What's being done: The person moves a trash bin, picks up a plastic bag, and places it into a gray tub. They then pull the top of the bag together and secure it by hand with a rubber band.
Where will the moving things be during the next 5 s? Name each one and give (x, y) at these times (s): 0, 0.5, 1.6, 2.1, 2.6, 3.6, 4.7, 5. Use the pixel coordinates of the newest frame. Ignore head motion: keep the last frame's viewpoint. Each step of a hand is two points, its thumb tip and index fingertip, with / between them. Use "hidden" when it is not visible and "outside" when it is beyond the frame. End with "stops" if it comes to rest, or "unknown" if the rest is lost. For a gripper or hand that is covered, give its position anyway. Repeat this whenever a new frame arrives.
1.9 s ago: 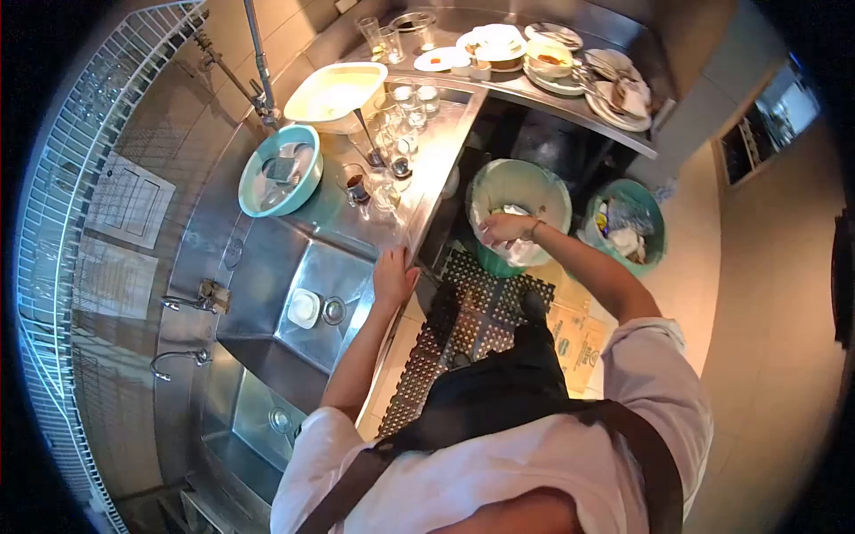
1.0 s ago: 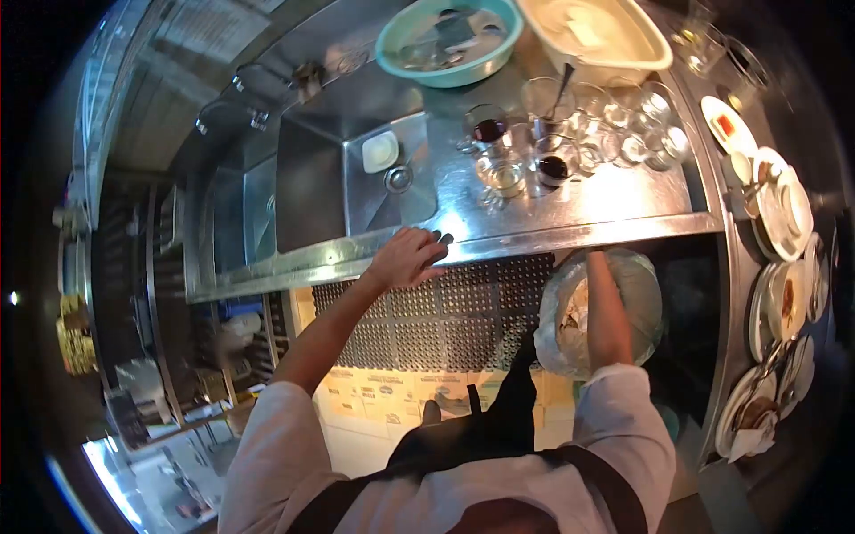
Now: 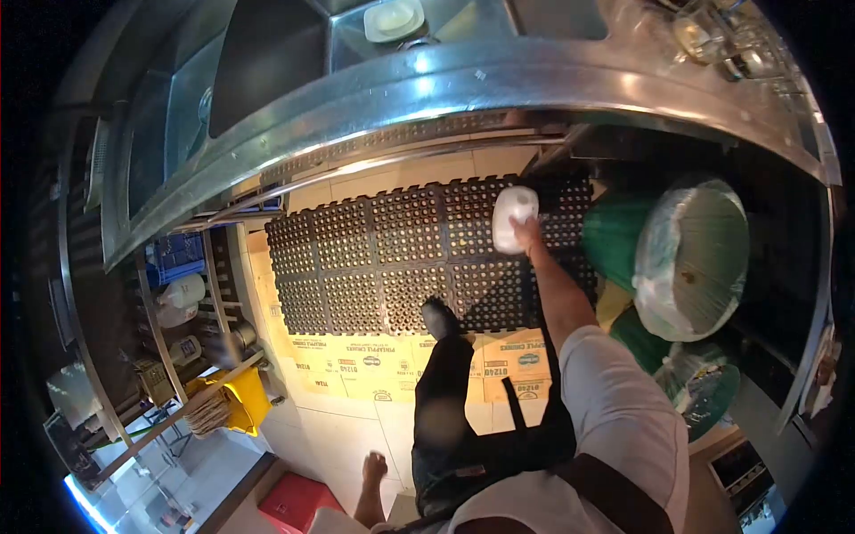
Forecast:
white plastic jug: (513, 218) (510, 159) (516, 163) stops
green trash bin with food scraps: (672, 256) (672, 256) (678, 257) (538, 251) (307, 272) (278, 272) stops
left hand: (383, 454)/(380, 455) (418, 479)/(417, 478) (651, 245)/(631, 220) (451, 276)/(442, 254) (251, 322)/(244, 321) (329, 434)/(340, 431) (328, 314)/(342, 299) (709, 163)/(750, 128)
right hand: (508, 217)/(526, 215) (507, 154)/(525, 148) (638, 436)/(633, 433) (618, 418)/(615, 415) (479, 366)/(478, 358) (300, 259)/(311, 256) (466, 408)/(455, 389) (541, 414)/(541, 400)

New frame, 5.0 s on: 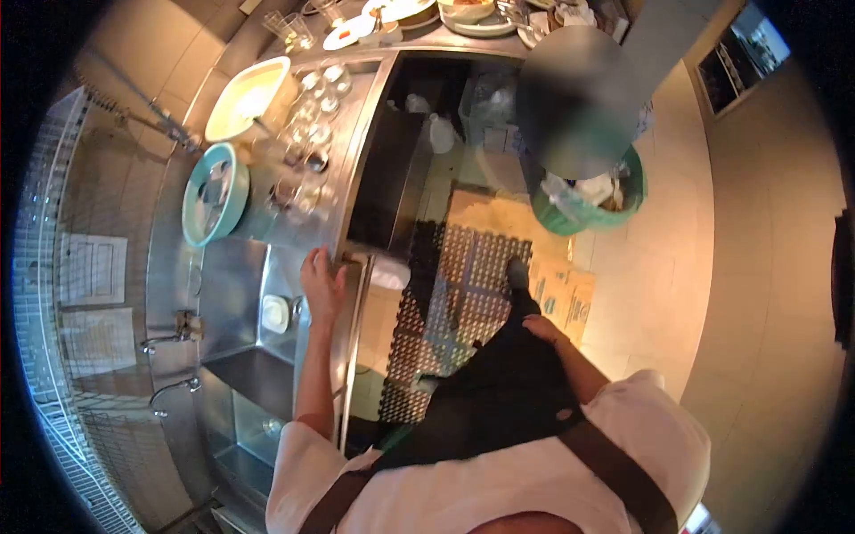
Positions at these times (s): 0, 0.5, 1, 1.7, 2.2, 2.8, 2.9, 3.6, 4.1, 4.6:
gray plastic tub: (490, 113) (490, 113) (490, 113) (490, 113) (500, 114) (484, 131) (480, 141) (466, 207) (472, 223) (464, 221)
filled clear plastic bag: (496, 103) (496, 103) (496, 103) (496, 103) (496, 103) (476, 119) (473, 132) (459, 212) (466, 218) (461, 211)
left hand: (338, 270)/(324, 252) (345, 244)/(320, 226) (344, 242)/(320, 226) (339, 254)/(313, 256) (332, 292)/(297, 284) (347, 247)/(324, 244) (347, 244)/(325, 243) (345, 240)/(327, 243) (341, 254)/(319, 251) (335, 273)/(306, 261)
right hand: (521, 327)/(520, 322) (543, 282)/(542, 284) (538, 268)/(539, 273) (494, 153)/(497, 148) (499, 141)/(502, 139) (484, 168)/(491, 167) (481, 176)/(488, 175) (462, 270)/(466, 268) (470, 172)/(472, 169) (460, 170)/(468, 168)

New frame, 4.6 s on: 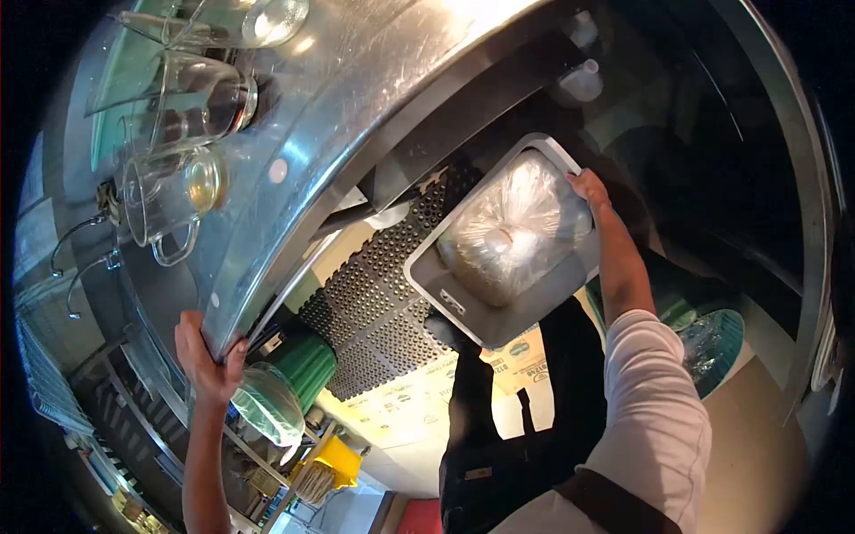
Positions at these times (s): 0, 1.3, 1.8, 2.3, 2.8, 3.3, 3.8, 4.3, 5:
gray plastic tub: (508, 240) (487, 282) (480, 277) (478, 258) (466, 242) (465, 240) (467, 218) (469, 229) (467, 231)
filled clear plastic bag: (514, 230) (487, 279) (477, 278) (474, 259) (467, 245) (468, 244) (470, 219) (480, 226) (477, 240)
left hand: (231, 339)/(189, 306) (388, 359)/(361, 345) (434, 327)/(430, 319) (419, 301)/(419, 296) (401, 283)/(408, 289) (404, 282)/(402, 286) (426, 283)/(407, 279) (458, 241)/(446, 235) (456, 245)/(453, 224)
right hand: (563, 173)/(575, 174) (510, 358)/(518, 343) (599, 306)/(610, 295) (571, 256)/(588, 258) (557, 229)/(577, 227) (540, 182)/(553, 161) (530, 179)/(538, 176) (535, 188)/(549, 180) (538, 187)/(548, 175)

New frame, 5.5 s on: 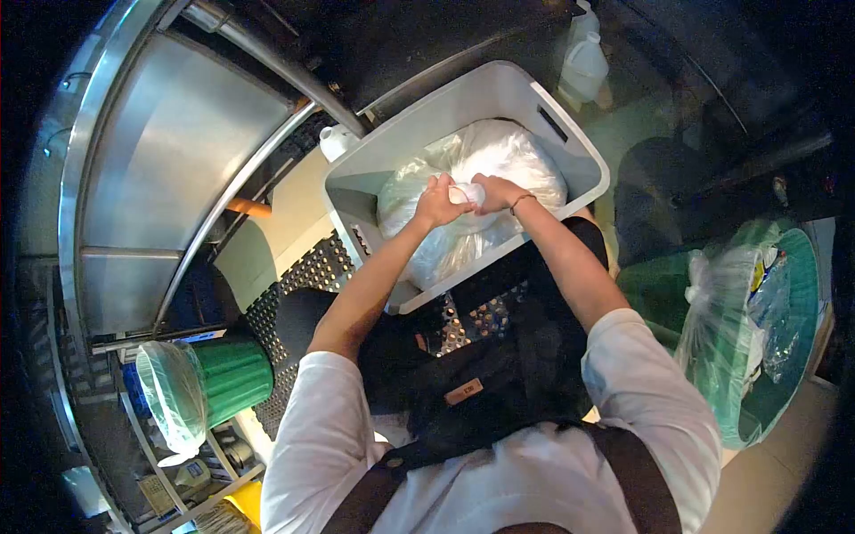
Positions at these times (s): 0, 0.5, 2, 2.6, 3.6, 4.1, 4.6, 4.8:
left hand: (470, 206)/(452, 182) (447, 208)/(448, 189) (418, 161)/(417, 166) (474, 222)/(472, 218) (465, 206)/(442, 194) (455, 212)/(443, 195) (464, 204)/(453, 198) (470, 210)/(448, 187)
right hand: (476, 199)/(476, 189) (476, 191)/(467, 184) (470, 178)/(474, 180) (467, 204)/(465, 185) (469, 193)/(465, 194) (466, 203)/(467, 199) (479, 196)/(478, 196) (470, 200)/(469, 197)

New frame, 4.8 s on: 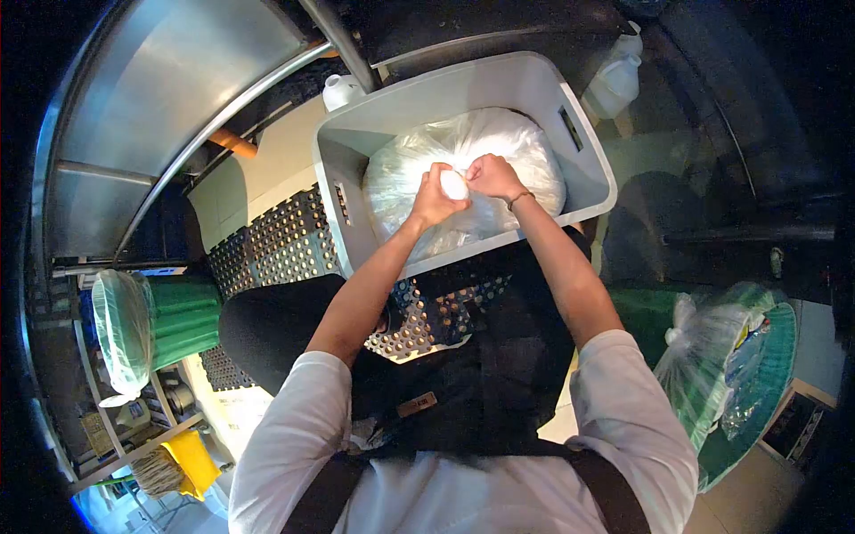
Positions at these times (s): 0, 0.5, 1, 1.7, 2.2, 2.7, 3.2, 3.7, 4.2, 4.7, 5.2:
left hand: (464, 193)/(447, 165) (441, 177)/(436, 159) (442, 167)/(428, 156) (442, 174)/(418, 151) (442, 176)/(418, 151) (444, 177)/(422, 152) (443, 176)/(420, 150) stops
right hand: (466, 184)/(466, 180) (468, 172)/(463, 166) (460, 172)/(462, 175) (460, 179)/(455, 171) (465, 177)/(460, 174) (464, 178)/(460, 172) (466, 171)/(466, 158) stops

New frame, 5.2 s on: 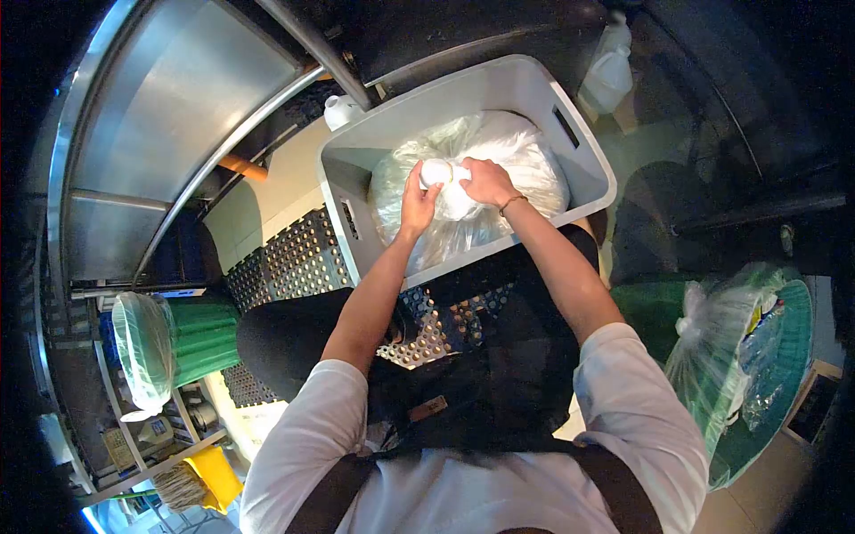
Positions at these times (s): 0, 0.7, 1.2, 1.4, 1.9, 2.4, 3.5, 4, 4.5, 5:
left hand: (438, 182)/(420, 160) (439, 182)/(421, 160) (444, 183)/(419, 158) (448, 185)/(423, 158) (437, 182)/(429, 161) (434, 181)/(427, 159) (394, 168)/(406, 169) (457, 185)/(422, 153) (426, 167)/(422, 155) (405, 143)/(404, 139)
right hand: (461, 182)/(464, 167) (461, 183)/(460, 165) (464, 185)/(460, 169) (463, 186)/(459, 169) (460, 184)/(456, 171) (459, 183)/(462, 176) (466, 166)/(460, 158) (455, 174)/(464, 162) (443, 181)/(459, 168) (448, 183)/(458, 172)

